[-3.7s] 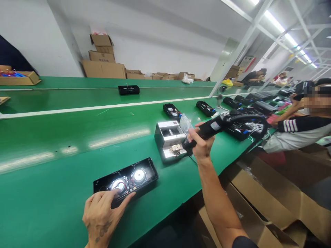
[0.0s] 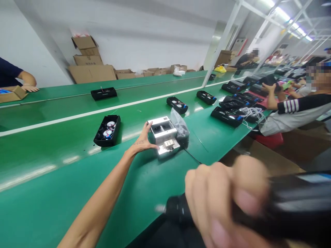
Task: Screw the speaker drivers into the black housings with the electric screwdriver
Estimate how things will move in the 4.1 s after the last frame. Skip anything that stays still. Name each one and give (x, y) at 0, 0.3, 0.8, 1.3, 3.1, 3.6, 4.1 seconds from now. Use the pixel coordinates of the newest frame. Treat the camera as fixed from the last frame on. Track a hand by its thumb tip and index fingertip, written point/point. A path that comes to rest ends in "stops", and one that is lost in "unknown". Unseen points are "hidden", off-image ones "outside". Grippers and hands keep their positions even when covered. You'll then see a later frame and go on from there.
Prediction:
black electric screwdriver: hidden (182, 144) (173, 140) (173, 140) (187, 138) hidden hidden
silver and black screw feeder: (164, 136) (163, 134) (163, 136) (160, 141) (157, 143) stops
left hand: (160, 148)/(152, 122) (161, 145)/(154, 124) (159, 146)/(154, 125) (155, 150)/(149, 130) (152, 184)/(154, 178) (124, 204)/(122, 193) (117, 177)/(118, 169)

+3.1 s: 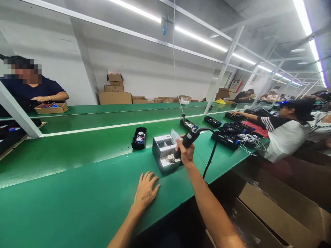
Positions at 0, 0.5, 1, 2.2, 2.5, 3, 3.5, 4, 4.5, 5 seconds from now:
black electric screwdriver: (186, 143) hidden hidden (182, 145) (175, 147) (183, 157) (187, 160) (179, 148) (180, 146) (186, 146)
left hand: (157, 184)/(158, 179) (132, 198)/(132, 188) (130, 172)/(132, 167) (152, 171)/(155, 173) (155, 175)/(157, 177) (154, 156)/(156, 157) (154, 152)/(155, 152) (159, 166)/(165, 179) (160, 164)/(156, 177) (160, 165)/(158, 175)

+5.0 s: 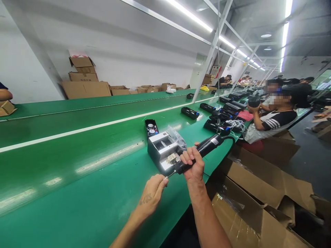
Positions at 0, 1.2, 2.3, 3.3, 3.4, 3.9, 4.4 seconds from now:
black electric screwdriver: (198, 153) (193, 156) (190, 155) (204, 150) (206, 149) (202, 148) (204, 154)
left hand: (167, 180)/(166, 190) (163, 177)/(161, 187) (164, 176)/(163, 186) (181, 175)/(181, 176) (183, 178)/(180, 170) (177, 178)/(179, 182) (176, 185)/(180, 194)
right hand: (192, 148)/(194, 146) (186, 150)/(191, 148) (182, 150)/(187, 148) (196, 147)/(198, 145) (198, 146)/(200, 144) (194, 146)/(195, 145) (196, 154)/(197, 150)

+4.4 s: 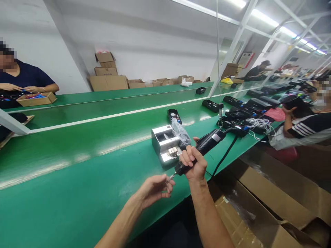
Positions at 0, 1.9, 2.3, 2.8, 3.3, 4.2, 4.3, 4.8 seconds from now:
black electric screwdriver: (200, 149) hidden (169, 151) (158, 152) stops
left hand: (169, 176)/(173, 185) (107, 199)/(113, 196) (152, 173)/(158, 170) (151, 165)/(156, 166) (152, 165)/(154, 165) (155, 165)/(157, 166) stops

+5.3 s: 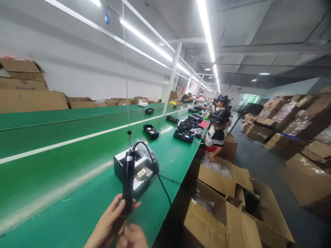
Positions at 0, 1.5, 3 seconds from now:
black electric screwdriver: (128, 182) (131, 179) (137, 173)
right hand: (127, 227)/(120, 233) (124, 227)/(120, 234) (132, 212)/(129, 216)

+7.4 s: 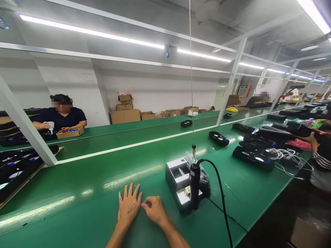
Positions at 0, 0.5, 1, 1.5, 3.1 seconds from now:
left hand: (139, 195)/(138, 186) (138, 196)/(138, 186) (135, 199)/(138, 187) (136, 202)/(138, 189) (120, 190)/(132, 185)
right hand: (143, 205)/(142, 210) (143, 205)/(142, 209) (138, 197)/(136, 200) (139, 195)/(138, 197) (140, 194)/(142, 193)

